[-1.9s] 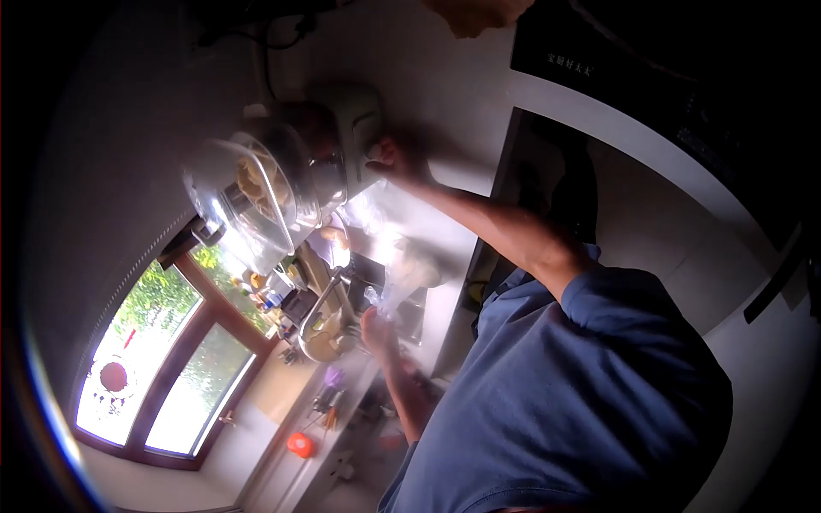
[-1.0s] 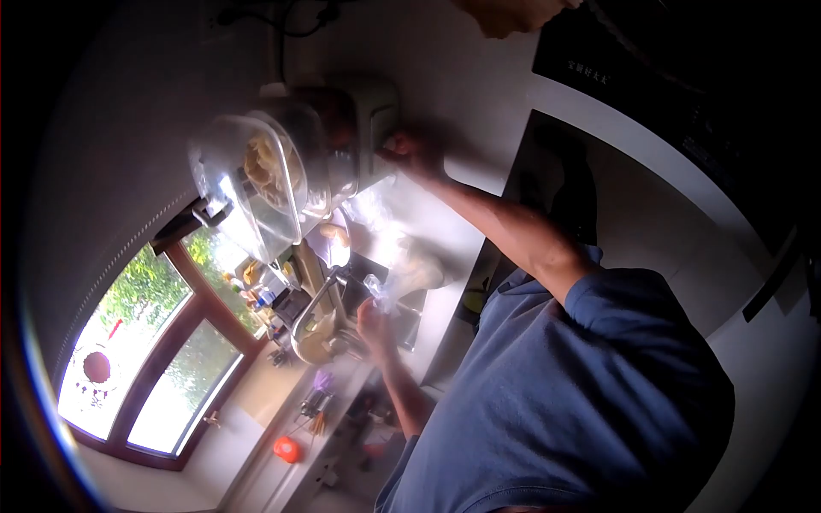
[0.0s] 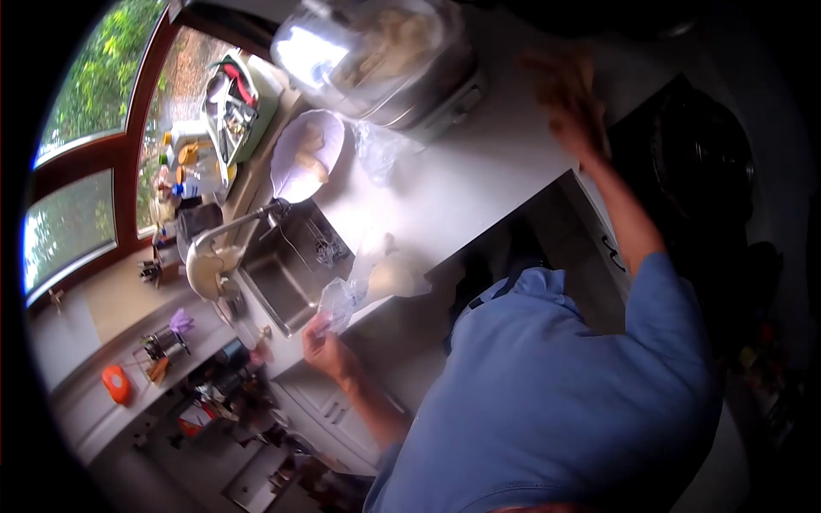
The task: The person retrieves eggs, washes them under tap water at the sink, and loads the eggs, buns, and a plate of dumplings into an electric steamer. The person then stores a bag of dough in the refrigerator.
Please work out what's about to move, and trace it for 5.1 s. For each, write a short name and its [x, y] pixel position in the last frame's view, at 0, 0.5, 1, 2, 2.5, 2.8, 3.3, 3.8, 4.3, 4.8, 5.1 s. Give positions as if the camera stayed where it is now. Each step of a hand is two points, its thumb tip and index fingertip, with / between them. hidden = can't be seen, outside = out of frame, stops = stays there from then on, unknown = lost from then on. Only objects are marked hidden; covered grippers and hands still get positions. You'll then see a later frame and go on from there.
clear plastic bag of dough: [387, 277] [343, 358] [324, 404] [343, 421] [390, 476] [400, 484] [393, 508] outside [364, 509] [337, 503] [326, 498]
tan cleaning cloth: [568, 87] [397, 217] [335, 234] [292, 404] hidden hidden hidden hidden hidden hidden hidden
left hand: [328, 322]/[322, 318] [322, 393]/[316, 393] [319, 426]/[313, 426] [344, 439]/[337, 446] [396, 488]/[392, 475] [397, 487]/[400, 490] [401, 508]/outside outside [369, 507]/[362, 512] [347, 510]/[345, 510] [336, 503]/[334, 502]
right hand: [551, 122]/[546, 100] [424, 238]/[397, 227] [357, 247]/[342, 237] [325, 407]/[337, 407] [379, 476]/[387, 473] [393, 481]/[398, 479] [386, 510]/[390, 507] outside [359, 508]/[362, 506] [331, 501]/[335, 502] [320, 497]/[322, 496]

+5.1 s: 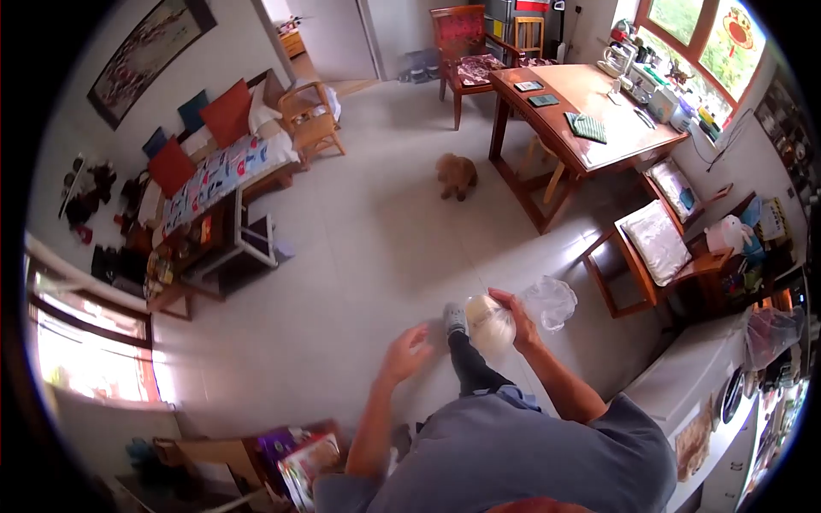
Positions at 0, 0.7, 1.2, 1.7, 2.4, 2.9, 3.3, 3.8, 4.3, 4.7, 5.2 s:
clear plastic bag of dough: [494, 323] [404, 103] [388, 35] [397, 9] outside outside outside outside outside outside outside
left hand: [428, 348]/[422, 327] [336, 258]/[336, 261] [375, 58]/[379, 63] [395, 9]/[402, 10] outside outside outside outside outside outside outside
right hand: [516, 297]/[493, 292] [416, 87]/[409, 92] [397, 27]/[391, 32] [401, 2]/[400, 6] outside outside outside outside outside unknown

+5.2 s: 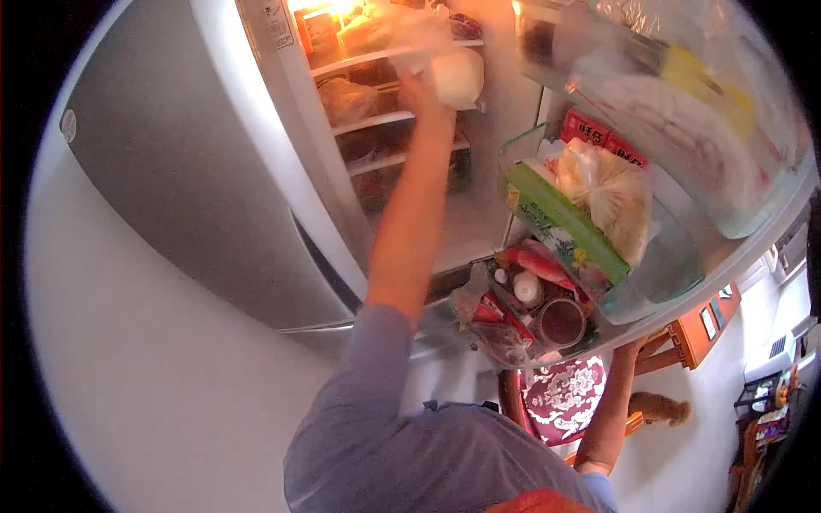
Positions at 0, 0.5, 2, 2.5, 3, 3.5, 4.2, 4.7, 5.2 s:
stainless steel refrigerator door: hidden hidden [626, 228] [563, 245] [630, 389] hidden hidden hidden hidden
left hand: [407, 66]/[421, 58] [432, 62]/[423, 63] [444, 83]/[430, 90] [361, 401]/[337, 377] [532, 500]/[536, 495] outside [698, 477]/[704, 477] [713, 478]/[714, 478] [710, 441]/[708, 441]

